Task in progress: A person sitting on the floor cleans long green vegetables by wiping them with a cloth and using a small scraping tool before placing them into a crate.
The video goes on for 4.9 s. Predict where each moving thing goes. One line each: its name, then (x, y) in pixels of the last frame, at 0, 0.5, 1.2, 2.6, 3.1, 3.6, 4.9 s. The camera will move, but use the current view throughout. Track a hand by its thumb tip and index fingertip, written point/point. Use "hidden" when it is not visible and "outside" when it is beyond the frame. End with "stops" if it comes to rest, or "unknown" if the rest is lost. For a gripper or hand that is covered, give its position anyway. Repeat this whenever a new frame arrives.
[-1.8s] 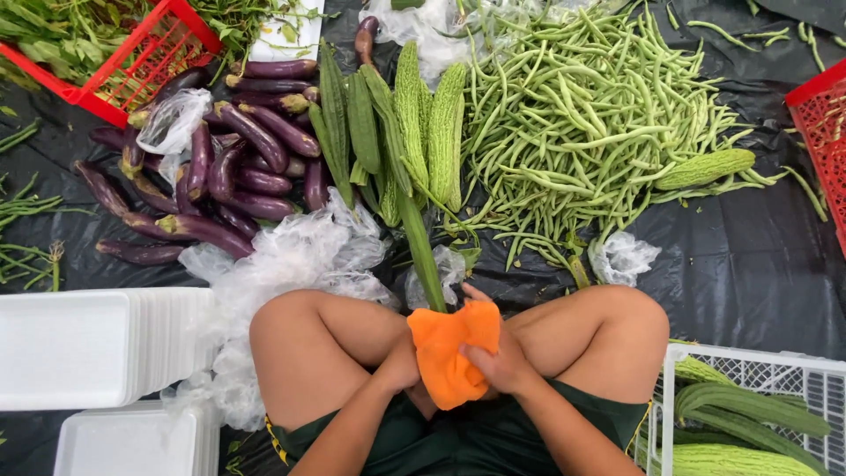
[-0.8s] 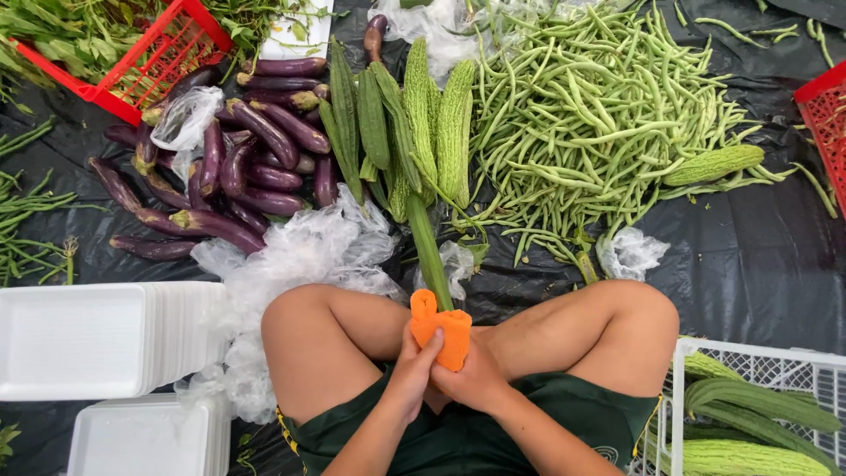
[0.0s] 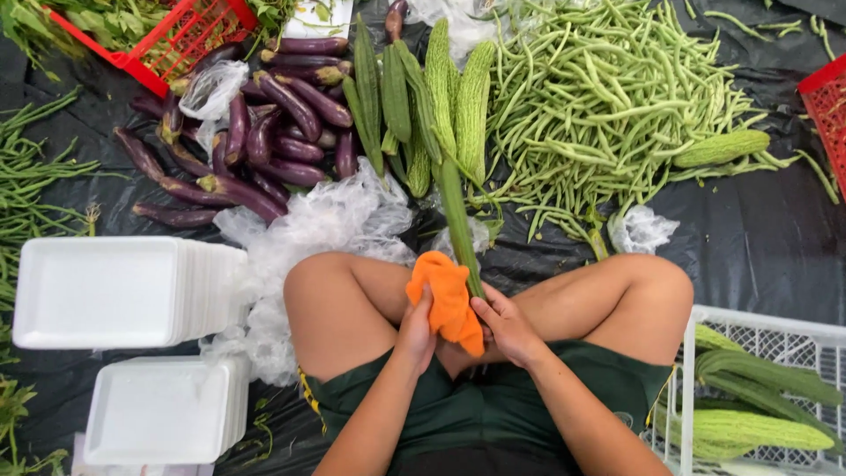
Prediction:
long dark green ridged gourd: (465, 254) (443, 293) (477, 306) (456, 326) (472, 354) (446, 341) (445, 320)
orange cloth: (446, 300) (430, 312) (451, 315) (435, 314) (443, 329) (445, 338) (455, 315)
left hand: (430, 282)/(435, 274) (427, 288)/(436, 281) (439, 312)/(464, 304) (404, 301)/(433, 289) (390, 305)/(425, 286) (389, 315)/(441, 306) (417, 298)/(446, 286)
right hand: (473, 299)/(468, 278) (467, 366)/(464, 351) (491, 370)/(510, 333) (491, 356)/(473, 357) (514, 414)/(515, 374) (482, 384)/(462, 352) (479, 385)/(485, 351)

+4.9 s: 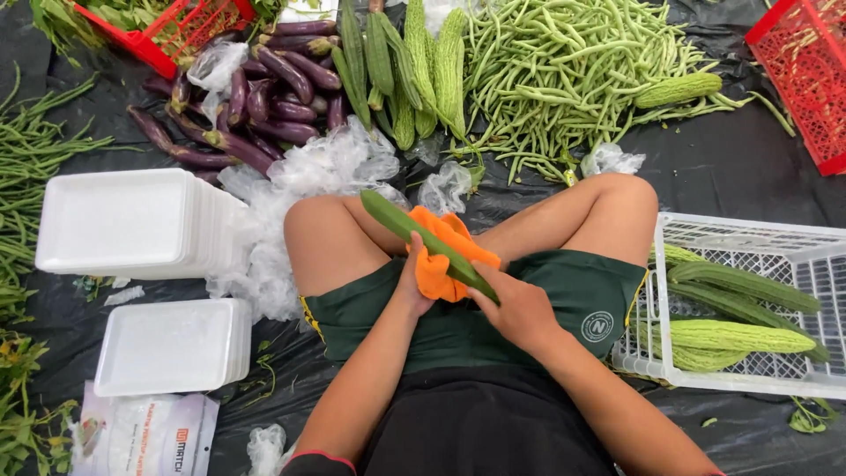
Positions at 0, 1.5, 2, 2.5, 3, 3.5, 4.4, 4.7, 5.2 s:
long dark green ridged gourd: (436, 249) (439, 242) (474, 285) (420, 238) (462, 254) (446, 248) (431, 242) (438, 231) (461, 270)
orange cloth: (447, 255) (435, 256) (425, 248) (444, 251) (472, 268) (430, 245) (437, 227) (457, 233) (444, 239)
left hand: (409, 235)/(437, 234) (420, 222)/(444, 231) (400, 242)/(426, 236) (422, 244)/(436, 242) (471, 290)/(470, 243) (419, 239)/(413, 225) (410, 236)/(435, 227) (461, 252)/(449, 232) (389, 227)/(414, 225)
right hand: (471, 294)/(474, 263) (462, 278)/(461, 262) (531, 313)/(499, 333) (456, 275)/(458, 275) (502, 301)/(509, 287) (499, 280)/(485, 266) (466, 276)/(467, 271) (468, 270)/(470, 246) (501, 314)/(498, 285)

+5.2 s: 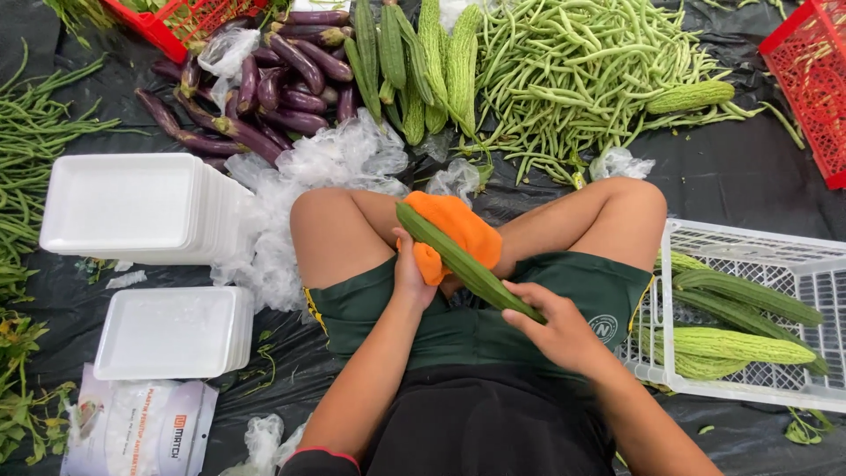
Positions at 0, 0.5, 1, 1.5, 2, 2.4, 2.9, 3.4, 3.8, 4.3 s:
long dark green ridged gourd: (468, 268) (457, 255) (430, 264) (458, 281) (440, 295) (439, 278) (446, 283) (445, 279) (443, 279) (448, 283)
orange cloth: (451, 237) (459, 230) (445, 231) (453, 247) (477, 332) (461, 227) (451, 313) (429, 241) (445, 325) (427, 238)
left hand: (395, 224)/(420, 222) (400, 225)/(431, 216) (410, 238)/(422, 229) (429, 237)/(446, 227) (388, 214)/(408, 221) (398, 201)/(421, 201) (414, 205)/(434, 217) (421, 200)/(436, 219) (407, 200)/(434, 209) (409, 209)/(435, 214)
right hand: (507, 314)/(505, 285) (500, 287)/(488, 282) (485, 245)/(497, 235) (453, 280)/(456, 231) (504, 348)/(470, 329) (469, 259)/(468, 214) (469, 336)/(449, 315) (438, 260)/(433, 233) (458, 349)/(438, 320) (436, 266)/(428, 239)

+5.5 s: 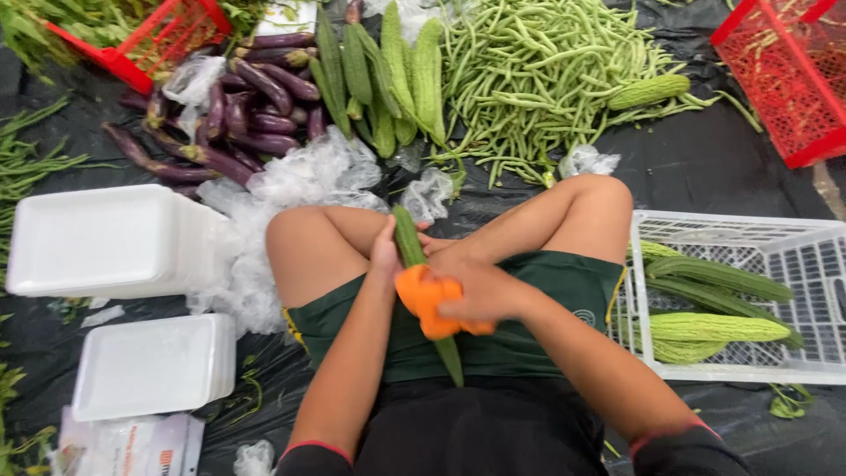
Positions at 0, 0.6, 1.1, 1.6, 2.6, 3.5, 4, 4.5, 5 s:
long dark green ridged gourd: (428, 296) (425, 297) (433, 294) (431, 297) (444, 287) stops
orange cloth: (438, 301) (426, 305) (450, 256) (416, 282) (420, 260) (427, 248) (468, 300) (428, 246) (484, 302)
left hand: (388, 214)/(425, 221) (394, 220)/(422, 224) (396, 212)/(421, 220) (388, 219)/(413, 230) (406, 212)/(407, 215) (402, 210)/(401, 226) (406, 205)/(400, 213) (402, 213)/(409, 217) (394, 207)/(399, 205)
right hand: (435, 308)/(432, 293) (438, 326)/(429, 302) (442, 256)/(436, 231) (423, 303)/(414, 280) (433, 285)/(415, 264) (430, 274)/(426, 244) (467, 305)/(455, 277) (426, 272)/(425, 225) (498, 308)/(470, 293)

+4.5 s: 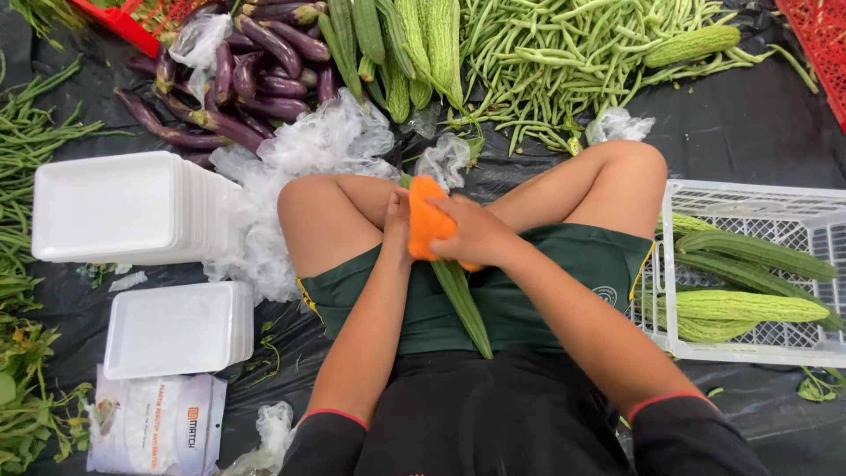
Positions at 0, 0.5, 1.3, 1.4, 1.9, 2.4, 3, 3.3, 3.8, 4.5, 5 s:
long dark green ridged gourd: (448, 268) (447, 266) (453, 264) (454, 263) (453, 267) (425, 255) (420, 264) (417, 255) (424, 260) (420, 254) (415, 261)
orange cloth: (432, 222) (490, 278) (472, 312) (488, 323) (431, 195) (499, 311) (414, 238) (466, 327) (414, 205) (464, 215) (417, 282)
left hand: (407, 189)/(414, 193) (399, 183)/(405, 180) (420, 182)/(424, 184) (418, 182)/(423, 183) (420, 187)/(426, 185) (371, 172)/(398, 170) (384, 177)/(407, 176) (379, 168)/(408, 177) (394, 174)/(422, 176) (398, 171)/(422, 187) (388, 177)/(427, 184)
right hand: (431, 248)/(429, 200) (504, 284)/(476, 269) (481, 330)/(459, 317) (491, 326)/(463, 318) (435, 219)/(430, 177) (500, 308)/(468, 306) (416, 265)/(407, 235) (468, 328)/(442, 328) (423, 233)/(410, 203) (472, 214)/(455, 188) (428, 309)/(403, 279)

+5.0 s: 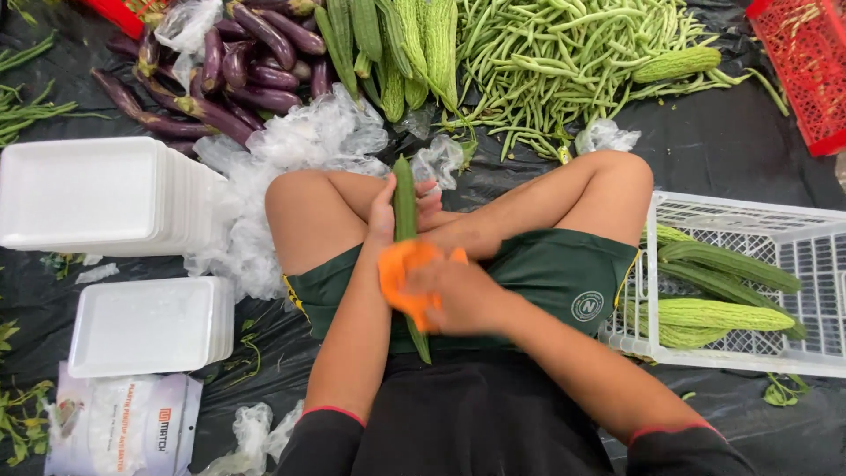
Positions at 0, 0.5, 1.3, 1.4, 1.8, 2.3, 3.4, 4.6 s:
long dark green ridged gourd: (408, 259) (409, 259) (407, 266) (409, 263) (421, 266) (410, 262) (539, 187) (560, 186)
orange cloth: (414, 280) (464, 241) (444, 349) (444, 322) (433, 182) (442, 306) (523, 185) (538, 188)
left hand: (387, 173)/(425, 182) (399, 173)/(418, 181) (394, 172)/(419, 184) (395, 168)/(417, 177) (395, 173)/(420, 170) (398, 178)/(417, 164) (504, 247)/(497, 219) (531, 237)/(507, 238)
right hand: (424, 309)/(400, 277) (474, 224)/(463, 214) (456, 358)/(433, 355) (455, 316)/(423, 310) (424, 204)/(427, 168) (468, 310)/(434, 300) (534, 178)/(545, 172) (534, 210)/(560, 190)

